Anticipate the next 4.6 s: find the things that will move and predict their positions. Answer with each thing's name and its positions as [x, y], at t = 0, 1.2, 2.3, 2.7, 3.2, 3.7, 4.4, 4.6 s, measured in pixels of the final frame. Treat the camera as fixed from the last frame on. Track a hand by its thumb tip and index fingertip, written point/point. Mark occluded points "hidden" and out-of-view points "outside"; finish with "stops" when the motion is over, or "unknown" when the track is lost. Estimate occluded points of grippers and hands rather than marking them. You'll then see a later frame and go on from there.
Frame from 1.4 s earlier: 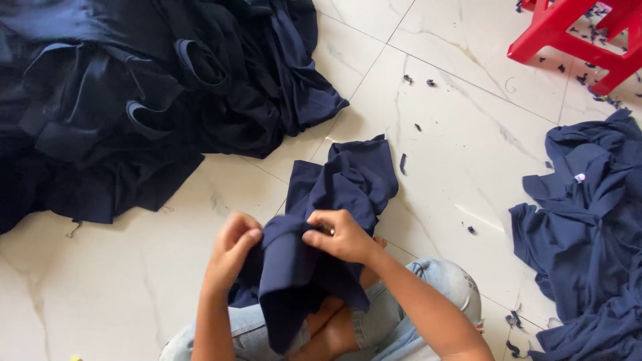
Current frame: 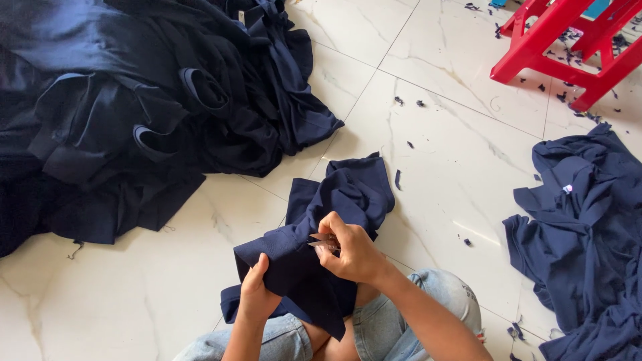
small metal thread snips: [326, 242] [315, 252] [322, 246] [315, 273] [325, 250] [320, 249] stops
left hand: [274, 264]/[280, 249] [274, 253]/[278, 240] [288, 263]/[285, 246] [282, 248]/[279, 246] [296, 254]/[289, 247] [297, 257]/[289, 247] stops
right hand: [320, 248]/[325, 238] [308, 257]/[316, 247] [304, 254]/[317, 243] [309, 280]/[326, 272] [316, 254]/[328, 254] stops

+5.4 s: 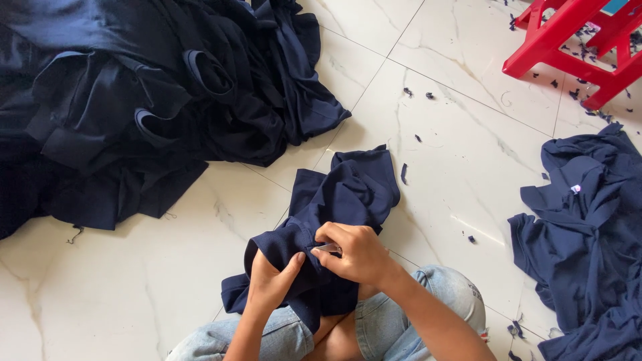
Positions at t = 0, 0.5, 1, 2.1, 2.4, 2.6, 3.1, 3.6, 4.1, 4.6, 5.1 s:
small metal thread snips: [328, 249] [338, 236] [319, 247] [322, 258] [336, 225] [345, 206] [334, 224] [322, 244] [312, 245] [321, 238] [310, 259]
left hand: [301, 252]/[295, 238] [301, 253]/[293, 238] [306, 256]/[295, 242] [300, 264]/[284, 248] [319, 293]/[325, 280] [282, 245]/[288, 232] [273, 239]/[267, 228] [292, 251]/[284, 240] [296, 255]/[288, 244] [272, 241]/[269, 225] [273, 238]/[279, 223]
right hand: [317, 250]/[323, 243] [337, 236]/[335, 238] [316, 252]/[325, 241] [313, 266]/[317, 270] [340, 266]/[327, 262] [335, 210]/[338, 195] [311, 256]/[317, 250] [312, 246]/[322, 241] [314, 246]/[319, 240] [317, 242]/[323, 235] [309, 266]/[314, 250]

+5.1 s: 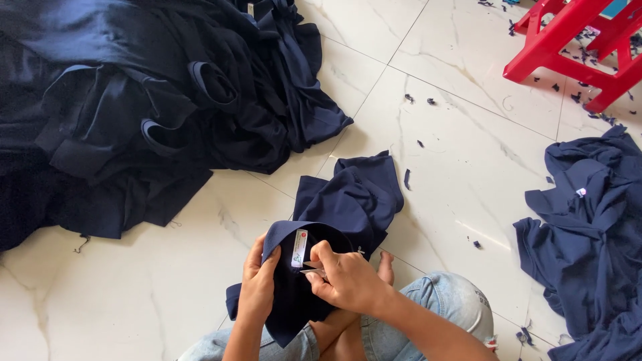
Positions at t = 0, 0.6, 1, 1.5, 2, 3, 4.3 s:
navy blue polo shirt: [326, 223] [325, 226] [323, 225] [324, 228] [325, 228] [322, 225] [312, 229]
small metal thread snips: [314, 268] [312, 268] [321, 264] [324, 269] [330, 267] [324, 256] [325, 265]
left hand: [277, 247]/[282, 232] [279, 246]/[281, 232] [276, 244]/[278, 229] [311, 273]/[287, 220] [287, 255]/[273, 219] [294, 265]/[272, 220] [296, 276]/[295, 265]
right hand: [312, 275]/[318, 259] [311, 272]/[316, 262] [312, 270]/[319, 253] [315, 271]/[321, 272] [319, 265]/[326, 268] [320, 260]/[330, 250] [317, 276]/[333, 263]

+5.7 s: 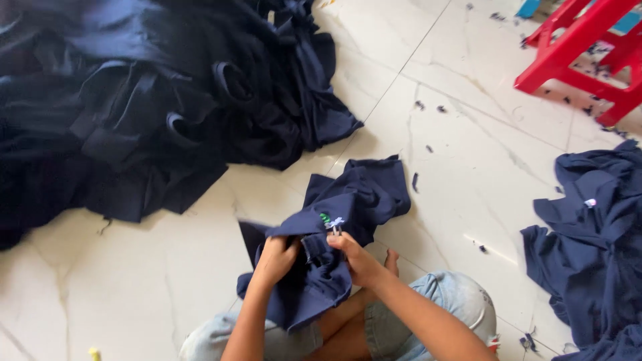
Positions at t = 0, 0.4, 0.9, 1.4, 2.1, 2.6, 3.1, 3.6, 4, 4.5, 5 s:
small metal thread snips: [337, 231] [339, 232] [337, 232] [317, 247] [340, 229] [333, 237] [327, 249] [326, 248] stops
left hand: [298, 237]/[302, 228] [316, 253]/[310, 246] [309, 251]/[302, 260] [315, 259]/[304, 267] [308, 255]/[300, 263] [277, 243]/[272, 248] [301, 256]/[294, 267] [293, 240]/[301, 248] [295, 241]/[295, 252] [323, 270]/[316, 278] [307, 251]/[308, 262]
right hand: [326, 241]/[325, 242] [322, 234]/[325, 244] [331, 237]/[341, 226] [319, 248]/[323, 246] [327, 237]/[321, 218] [328, 243]/[322, 235] [328, 249]/[320, 241] [329, 244]/[322, 237] [320, 249]/[327, 238] [321, 247]/[327, 240] [311, 252]/[306, 240]

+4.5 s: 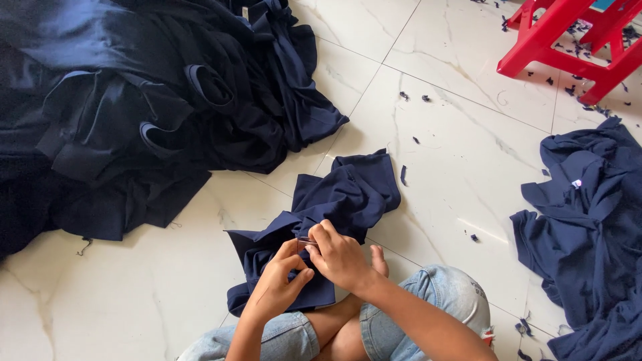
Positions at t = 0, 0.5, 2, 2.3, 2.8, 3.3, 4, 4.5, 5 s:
navy blue polo shirt: [311, 221] [309, 218] [309, 223] [313, 224] [314, 224] [311, 222] [314, 230] [311, 226] [294, 234]
small metal thread snips: [309, 243] [311, 245] [321, 257] [311, 283] [310, 278] hidden hidden hidden hidden
left hand: [312, 270]/[305, 280] [294, 252]/[297, 263] [290, 247]/[289, 256] [290, 251]/[285, 261] [294, 258]/[290, 265] [268, 247]/[267, 249] [284, 260]/[269, 262] [282, 256]/[276, 248] [210, 225]/[202, 219]
right hand: [309, 247]/[314, 240] [299, 253]/[293, 241] [300, 265]/[313, 253] [302, 270]/[304, 280] [302, 254]/[301, 271] [288, 329]/[286, 329] [371, 201]/[381, 196] [307, 322]/[297, 320] [356, 192]/[358, 178]

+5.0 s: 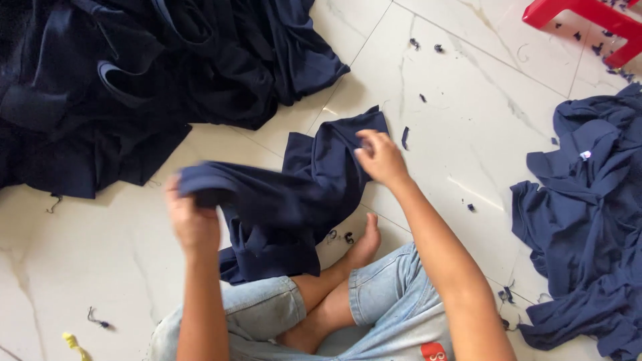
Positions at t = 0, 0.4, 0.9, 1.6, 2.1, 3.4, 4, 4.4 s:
navy blue polo shirt: [286, 201] [286, 181] [246, 176] [297, 198] [298, 192] [295, 206] [306, 199] [293, 211]
small metal thread snips: hidden [387, 164] [413, 118] [420, 147] [435, 149] [403, 149] [383, 163] [299, 308]
left hand: [191, 189]/[182, 182] [298, 241]/[288, 199] [94, 217]/[58, 214] [227, 202]/[216, 194] [244, 194]/[233, 187] [229, 200]/[229, 183] [285, 256]/[260, 237] [271, 235]/[279, 210]
right hand: [355, 155]/[358, 139] [381, 170]/[391, 162] [399, 113]/[411, 124] [407, 132]/[403, 127] [418, 144]/[412, 135] [389, 148]/[385, 139] [370, 160]/[365, 153] [289, 290]/[267, 282]

